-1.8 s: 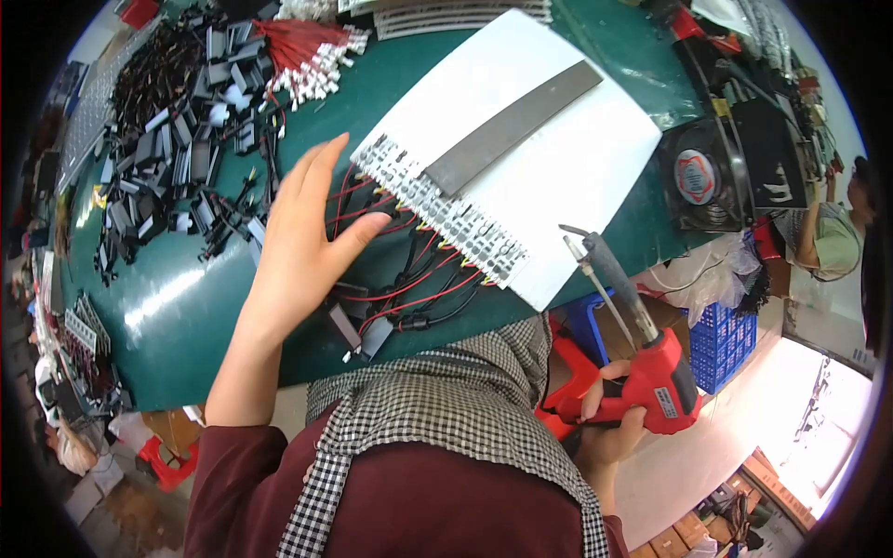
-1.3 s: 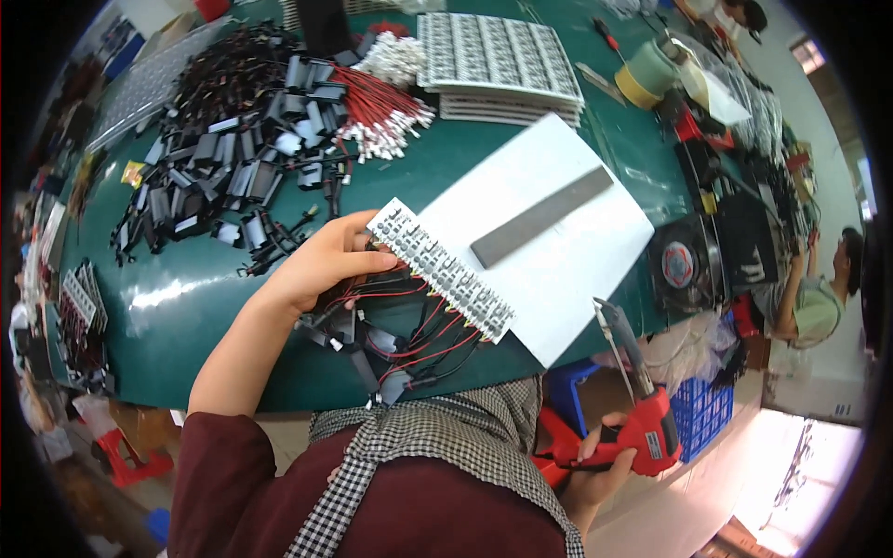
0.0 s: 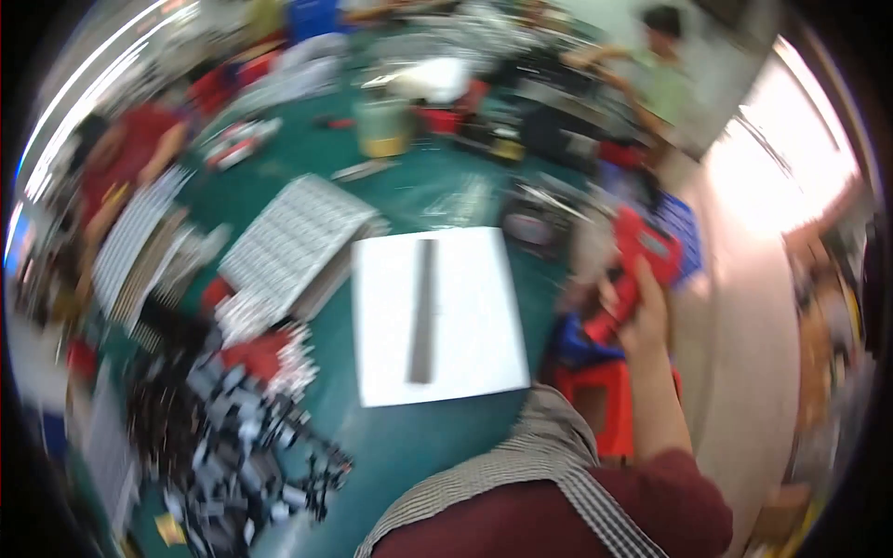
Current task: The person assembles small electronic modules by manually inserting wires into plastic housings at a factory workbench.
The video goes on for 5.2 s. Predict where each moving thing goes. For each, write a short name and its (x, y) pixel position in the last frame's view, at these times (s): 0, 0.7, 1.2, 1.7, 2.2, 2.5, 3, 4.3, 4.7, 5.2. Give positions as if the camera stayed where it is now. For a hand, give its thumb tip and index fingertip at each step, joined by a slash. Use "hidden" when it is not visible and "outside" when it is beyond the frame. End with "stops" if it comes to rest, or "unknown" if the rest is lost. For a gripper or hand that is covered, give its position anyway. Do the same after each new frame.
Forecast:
red soldering gun: (642, 254) (603, 188) (561, 181) (577, 183) (577, 183) (577, 183) (577, 183) hidden hidden hidden
black plastic housing: (296, 497) (296, 497) (296, 497) (296, 497) (296, 497) (296, 497) (296, 497) (296, 497) (296, 497) (308, 459)
red and black wire with white plug: hidden hidden hidden hidden hidden hidden hidden (315, 324) (346, 339) (383, 392)
red and black wire with white plug: hidden hidden hidden hidden hidden hidden hidden (297, 351) (319, 381) (354, 436)
small bunch of black connector cables: (317, 513) (317, 513) (317, 513) (317, 513) (317, 513) (317, 513) (317, 513) (317, 513) (317, 513) (328, 488)
right hand: (643, 260)/(623, 254) (609, 179)/(598, 185) (566, 166)/(555, 175) (613, 160)/(608, 161) (822, 403)/(794, 424) (815, 378)/(805, 388) (765, 400)/(744, 431) (340, 340)/(332, 322) (368, 353)/(366, 354) (419, 402)/(408, 403)

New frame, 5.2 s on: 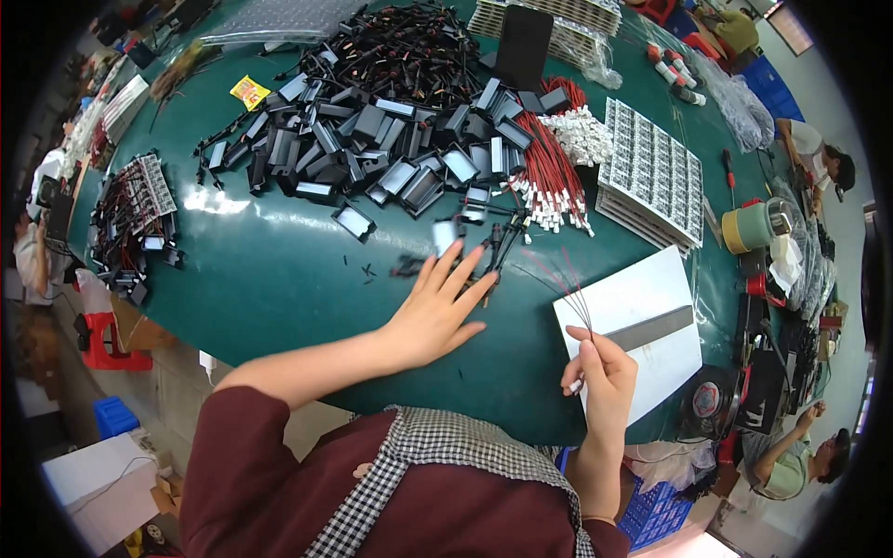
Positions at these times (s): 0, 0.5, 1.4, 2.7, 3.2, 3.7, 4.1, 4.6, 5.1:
black plastic housing: (446, 234) (465, 222) (466, 218) (574, 335) (608, 470) (470, 293) (457, 281) (467, 283) (466, 285)
red and black wire with white plug: (575, 300) (536, 305) (572, 346) hidden hidden (519, 339) (498, 340) (497, 323) (507, 317)
red and black wire with white plug: (564, 297) (531, 305) (524, 320) stops
small bunch of black connector cables: (413, 265) (458, 249) (450, 241) stops
left hand: (479, 327)/(491, 274) (431, 214)/(462, 206) (430, 349)/(453, 289) (541, 351)/(560, 345) (613, 461)/(619, 465) (459, 310)/(492, 279) (454, 285)/(473, 260) (444, 261)/(466, 260) (445, 266)/(465, 265)
right hand: (584, 341)/(569, 327) (547, 335)/(550, 324) (588, 388)/(585, 370) (460, 337)/(472, 329) (459, 326)/(463, 320) (545, 361)/(541, 354) (524, 344)/(520, 343) (513, 341)/(522, 335) (525, 332)/(531, 330)

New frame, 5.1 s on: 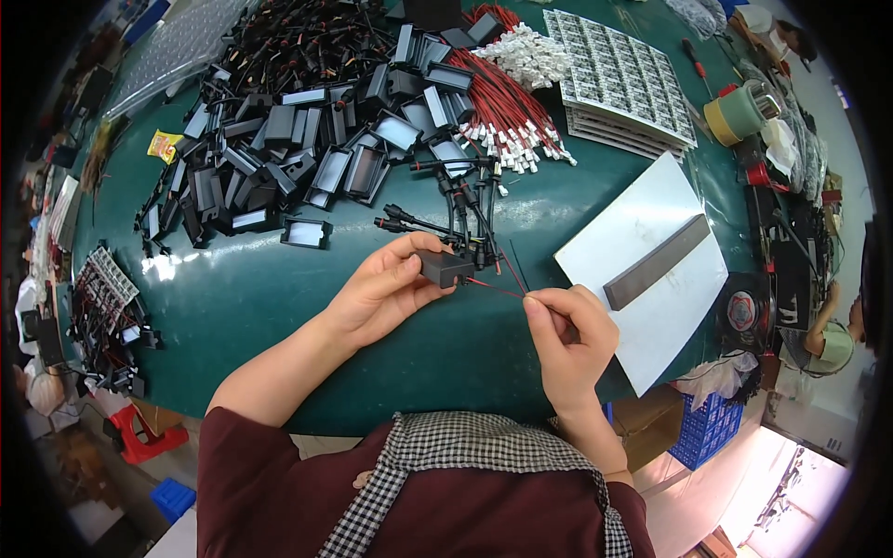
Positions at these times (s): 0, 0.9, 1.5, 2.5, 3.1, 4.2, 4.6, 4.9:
black plastic housing: (445, 268) (443, 266) (463, 299) (512, 308) (328, 382) (276, 325) stops
black plastic housing: (306, 233) (306, 233) (306, 233) (306, 233) (306, 233) (299, 229) (433, 278) (439, 285)
red and black wire with white plug: (502, 290) (498, 301) (502, 322) (485, 295) (203, 430) (343, 301) stops
red and black wire with white plug: (519, 276) (519, 276) (519, 276) (519, 276) (519, 276) (509, 330) (492, 312) (486, 312)
left hand: (412, 257)/(436, 245) (416, 260)/(430, 246) (448, 303)/(458, 258) (478, 314)/(490, 296) (250, 429)/(263, 407) (306, 249)/(302, 208) (400, 268)/(436, 257) (406, 271)/(444, 274)
right hand: (528, 301)/(534, 297) (522, 315)/(529, 312) (461, 347)/(494, 267) (504, 332)/(505, 278) (475, 375)/(473, 316) (526, 349)/(531, 326) (499, 322)/(500, 311) (493, 321)/(492, 311)

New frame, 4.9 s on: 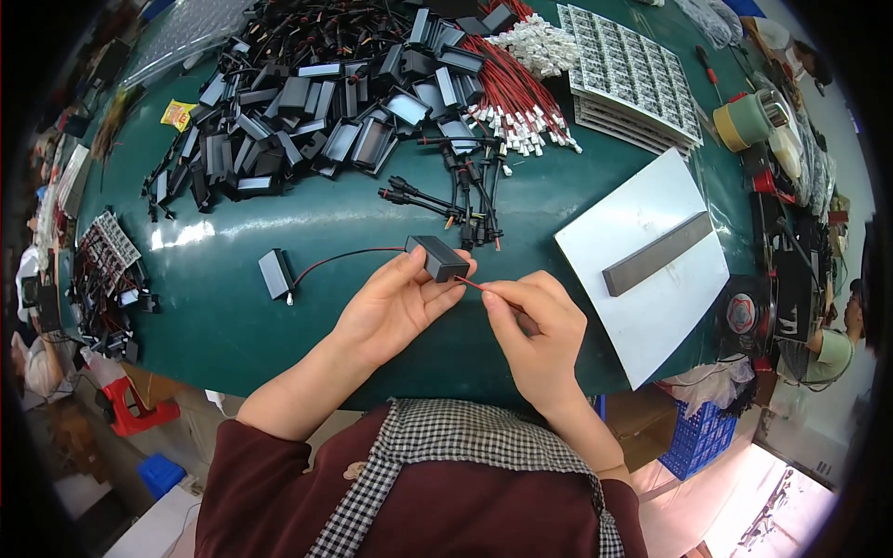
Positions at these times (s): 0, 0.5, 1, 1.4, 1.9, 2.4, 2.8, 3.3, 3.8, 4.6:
black plastic housing: (438, 258) (433, 257) (434, 259) (455, 279) (486, 281) (317, 245) (264, 253) stops
black plastic housing: hidden hidden hidden hidden hidden hidden hidden (344, 139) (358, 146) (403, 251)
red and black wire with white plug: (483, 287) (486, 285) (483, 289) (492, 305) (459, 283) (233, 261) hidden hidden hidden (313, 259)
red and black wire with white plug: hidden hidden hidden hidden hidden hidden hidden hidden (502, 268) (457, 289)
left hand: (406, 241)/(444, 247) (408, 245)/(438, 246) (416, 249)/(436, 244) (445, 288)/(449, 252) (453, 290)/(452, 249) (175, 264)/(199, 265) (303, 239)/(301, 234) (361, 209)/(353, 184) (356, 154)/(349, 134) (398, 254)/(411, 221)
right hand: (490, 297)/(489, 286) (490, 294)/(493, 287) (485, 297)/(491, 290) (447, 335)/(489, 244) (476, 309)/(469, 258) (483, 298)/(469, 262) (502, 331)/(489, 304) (533, 149)/(547, 138) (529, 294)/(546, 296) (469, 301)/(475, 289)

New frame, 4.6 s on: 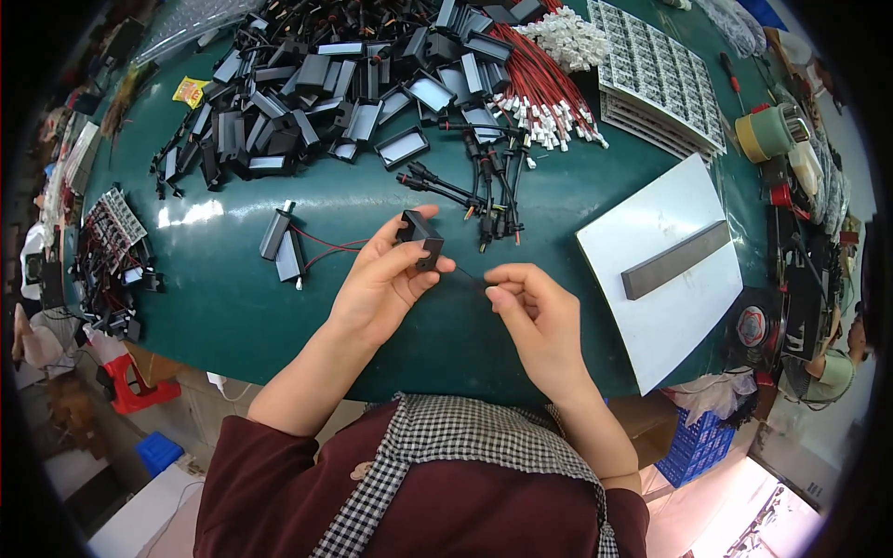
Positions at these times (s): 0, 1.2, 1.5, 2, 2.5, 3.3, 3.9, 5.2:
black plastic housing: (421, 239) (438, 228) (435, 228) (447, 237) (453, 242) (465, 261) (466, 262) (425, 284)
red and black wire with white plug: (474, 280) (495, 264) (505, 271) (491, 280) (489, 279) (498, 296) (496, 302) (363, 279)
left hand: (417, 241)/(431, 208) (433, 238)/(442, 201) (428, 236)/(435, 200) (438, 246)/(444, 206) (447, 258)/(452, 210) (467, 282)/(456, 212) (473, 304)/(493, 280) (242, 240)/(299, 220)
right hand: (486, 294)/(493, 282) (519, 285)/(529, 252) (515, 286)/(530, 280) (503, 290)/(505, 285) (499, 287)/(500, 279) (459, 315)/(502, 245) (507, 280)/(475, 245) (470, 330)/(481, 269)

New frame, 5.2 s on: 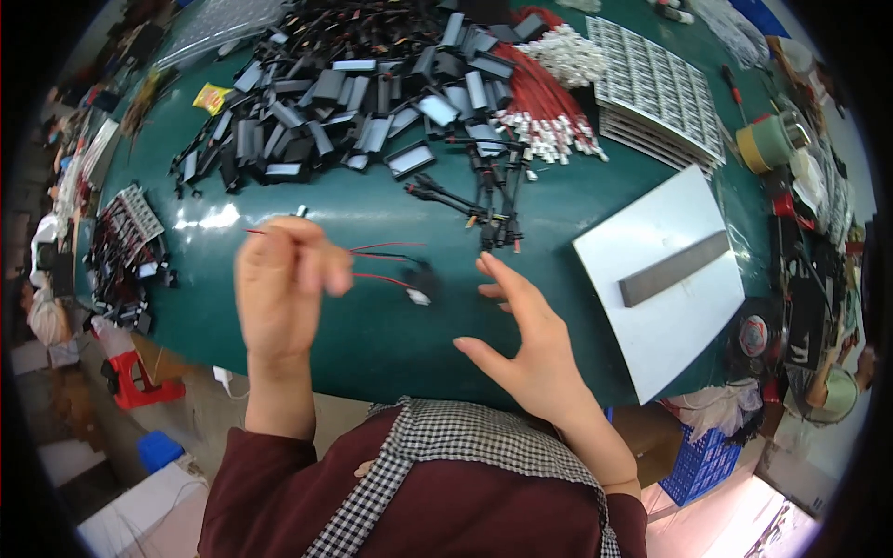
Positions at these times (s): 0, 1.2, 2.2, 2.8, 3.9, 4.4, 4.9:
black plastic housing: (423, 283) hidden (284, 267) stops
black plastic housing: (410, 159) (415, 161) (462, 246) (456, 235) (469, 262) stops
red and black wire with white plug: (366, 276) (309, 296) stops
red and black wire with white plug: hidden (576, 170) (518, 325) (539, 340) (520, 291) stops
left hand: (257, 237)/(309, 222) (427, 176)/(420, 135) (446, 233)/(467, 209) (420, 224)/(466, 214) (448, 242)/(480, 227) (456, 249)/(479, 228) (459, 250)/(484, 233)
right hand: (468, 335)/(480, 276) (588, 194)/(599, 199) (547, 347)/(548, 341) (537, 321)/(539, 321) (529, 297)/(535, 295) stops

